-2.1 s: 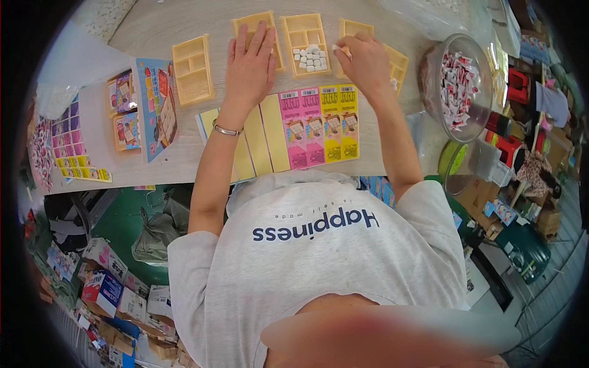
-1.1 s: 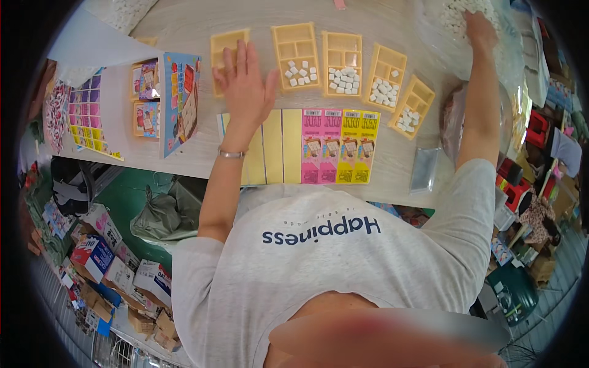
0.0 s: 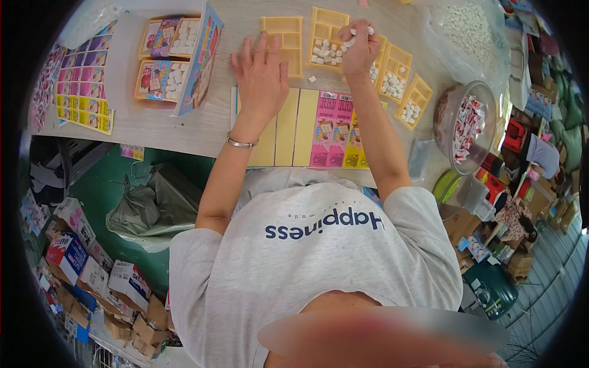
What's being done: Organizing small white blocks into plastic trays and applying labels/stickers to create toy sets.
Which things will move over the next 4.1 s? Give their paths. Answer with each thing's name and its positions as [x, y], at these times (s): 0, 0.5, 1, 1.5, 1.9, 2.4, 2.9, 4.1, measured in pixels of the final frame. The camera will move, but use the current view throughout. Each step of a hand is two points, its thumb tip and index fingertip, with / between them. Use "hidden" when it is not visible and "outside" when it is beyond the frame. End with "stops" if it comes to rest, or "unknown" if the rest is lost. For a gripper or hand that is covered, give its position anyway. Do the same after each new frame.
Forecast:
yellow plastic tray: [283, 46] [282, 50] [277, 51] [275, 47] [266, 40] [267, 37] [287, 43] [296, 43]
handful of small white blocks: [359, 35] [320, 44] [277, 67] [270, 62] [270, 62] [280, 50] [304, 61] [300, 58]
left hand: [285, 64]/[278, 37] [271, 66]/[264, 40] [269, 79]/[261, 42] [276, 82]/[269, 66] [290, 83]/[284, 77] [279, 60]/[274, 43] [310, 79]/[311, 40] [289, 71]/[281, 47]
right hand: [361, 19]/[350, 26] [335, 17]/[327, 29] [286, 41]/[279, 45] [302, 66]/[301, 60] [317, 76]/[320, 71] [302, 42]/[301, 36] [444, 8]/[454, 9] [341, 16]/[333, 30]

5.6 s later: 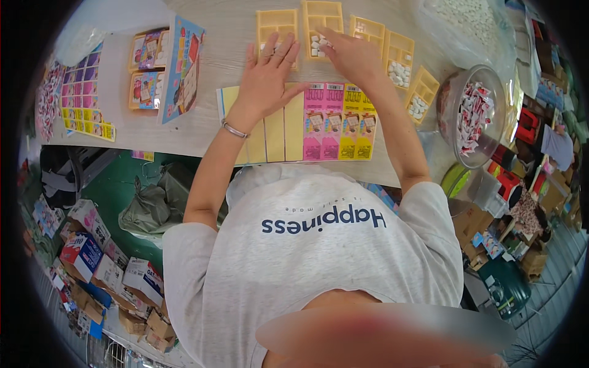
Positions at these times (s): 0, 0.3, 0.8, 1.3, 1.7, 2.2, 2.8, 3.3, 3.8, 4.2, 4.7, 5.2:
handful of small white blocks: hidden hidden [348, 39] [345, 38] [340, 44] [343, 40] [381, 56] [397, 65] hidden hidden hidden hidden
left hand: [309, 82]/[300, 42] [329, 70]/[323, 35] [337, 75]/[321, 33] [331, 78]/[323, 38] [339, 74]/[332, 34] [331, 73]/[328, 36] [349, 75]/[344, 34] [366, 96]/[368, 56] [373, 94]/[378, 54] [370, 92]/[375, 56] [390, 99]/[397, 62] [384, 109]/[395, 76]
right hand: [325, 44]/[325, 34] [333, 24]/[333, 16] [353, 19]/[347, 16] [342, 50]/[344, 28] [343, 46]/[344, 40] [344, 43]/[349, 39] [376, 61]/[379, 54] [385, 56]/[388, 54] [380, 56]/[382, 54] [422, 73]/[425, 70] [399, 77]/[401, 72] [414, 64]/[418, 62]

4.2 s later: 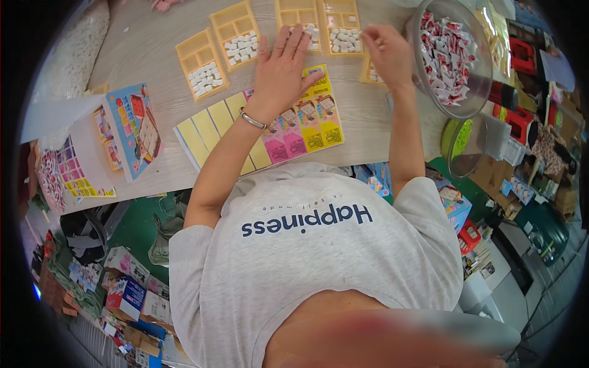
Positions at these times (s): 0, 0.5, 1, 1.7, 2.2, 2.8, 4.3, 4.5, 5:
left hand: [321, 73]/[309, 34] [344, 73]/[337, 30] [343, 85]/[342, 45] [309, 55]/[310, 28] [345, 80]/[344, 42] [365, 94]/[377, 59] [363, 102]/[363, 61] [366, 108]/[375, 73] [363, 105]/[369, 69]
right hand: [369, 32]/[372, 27] [349, 46]/[350, 39] [357, 25]/[362, 22] [337, 54]/[340, 50] [385, 66]/[389, 58] [388, 81]/[391, 75] [420, 75]/[405, 65] [415, 78]/[404, 72] [378, 80]/[381, 75]

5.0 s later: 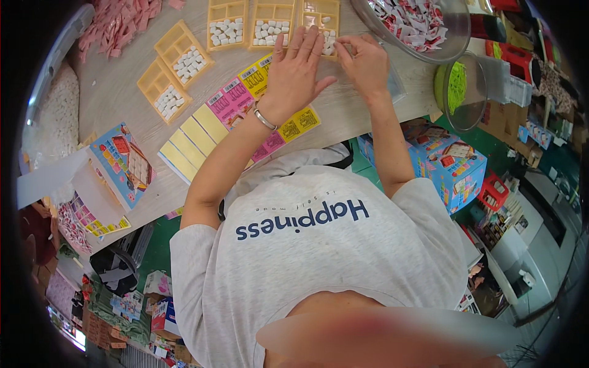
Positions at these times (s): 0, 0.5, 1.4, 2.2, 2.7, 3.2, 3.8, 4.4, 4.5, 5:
yellow plastic tray: [164, 90] [164, 90] [164, 90] [164, 90] [158, 93] [151, 100] [151, 100] [153, 91] [153, 87] [155, 98]
yellow plastic tray: [184, 54] [184, 54] [184, 54] [184, 54] [184, 54] [184, 54] [184, 54] [180, 53] [180, 52] [176, 67]
yellow plastic tray: [227, 22] [227, 22] [227, 22] [227, 22] [227, 22] [227, 22] [227, 22] [227, 22] [227, 22] [240, 47]
handful of small white blocks: [169, 102] [169, 102] [169, 102] [169, 102] [169, 102] [169, 102] [169, 102] [155, 108] [151, 105] [149, 116]
left hand: [331, 77]/[323, 38] [336, 88]/[331, 49] [298, 28]/[299, 30] [324, 62]/[323, 29] [179, 70]/[165, 53] [185, 106]/[144, 100] [151, 313]/[149, 287] [209, 56]/[179, 39] [208, 58]/[180, 37] [210, 68]/[178, 50]
right hand: [337, 46]/[339, 40] [326, 16]/[328, 12] [327, 28]/[332, 25] [333, 47]/[332, 34] [291, 17]/[277, 21] [183, 37]/[177, 57] outside outside [213, 11]/outside [184, 6]/outside

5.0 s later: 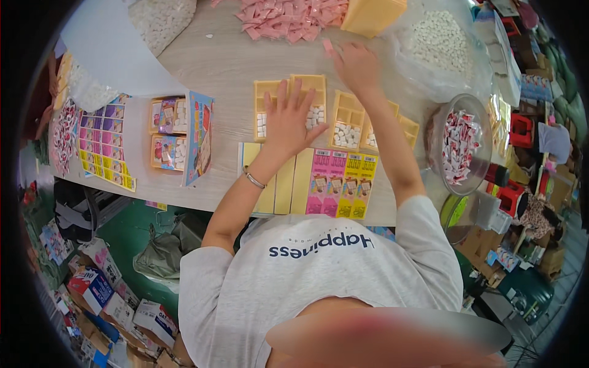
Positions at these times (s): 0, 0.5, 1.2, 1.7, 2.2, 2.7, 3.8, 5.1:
small pink packet: [329, 46] [272, 84] stops
small pink packet: hidden hidden hidden hidden hidden [312, 37] [385, 107] [385, 107]
small pink packet: hidden hidden hidden hidden hidden hidden [382, 85] [409, 127]
left hand: [322, 120]/[310, 86] [270, 104]/[249, 81] [283, 111]/[274, 86] [285, 113]/[275, 86] [321, 111]/[313, 82] [322, 116]/[316, 87] [375, 87]/[375, 86] [415, 161]/[418, 160]
right hand: [333, 55]/[340, 48] [274, 87]/[279, 76] [310, 49]/[313, 44] [311, 39]/[318, 36] [357, 101]/[362, 102] [315, 40]/[323, 41] [407, 139]/[411, 134] [462, 210]/[463, 208]

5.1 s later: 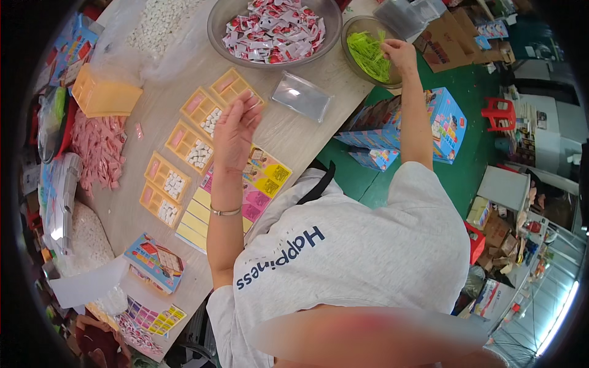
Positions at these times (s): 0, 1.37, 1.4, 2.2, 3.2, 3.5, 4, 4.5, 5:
bunch of small green sticks: hidden [204, 166] [204, 168] [214, 161] [195, 158] [191, 164] [180, 195] [188, 200] [183, 192]
left hand: [237, 103]/[247, 94] [182, 171]/[192, 149] [182, 171]/[191, 150] [208, 155]/[202, 141] [193, 150]/[185, 143] [189, 158]/[180, 151] [178, 189]/[171, 176] [183, 197]/[178, 184] [165, 205]/[175, 176]
right hand: [381, 46]/[381, 43] [213, 159]/[212, 157] [213, 159]/[212, 156] [237, 83]/[238, 79] [209, 132]/[206, 129] [204, 93]/[204, 90] [201, 93]/[200, 90] [195, 79]/[199, 76] [184, 184]/[185, 180]

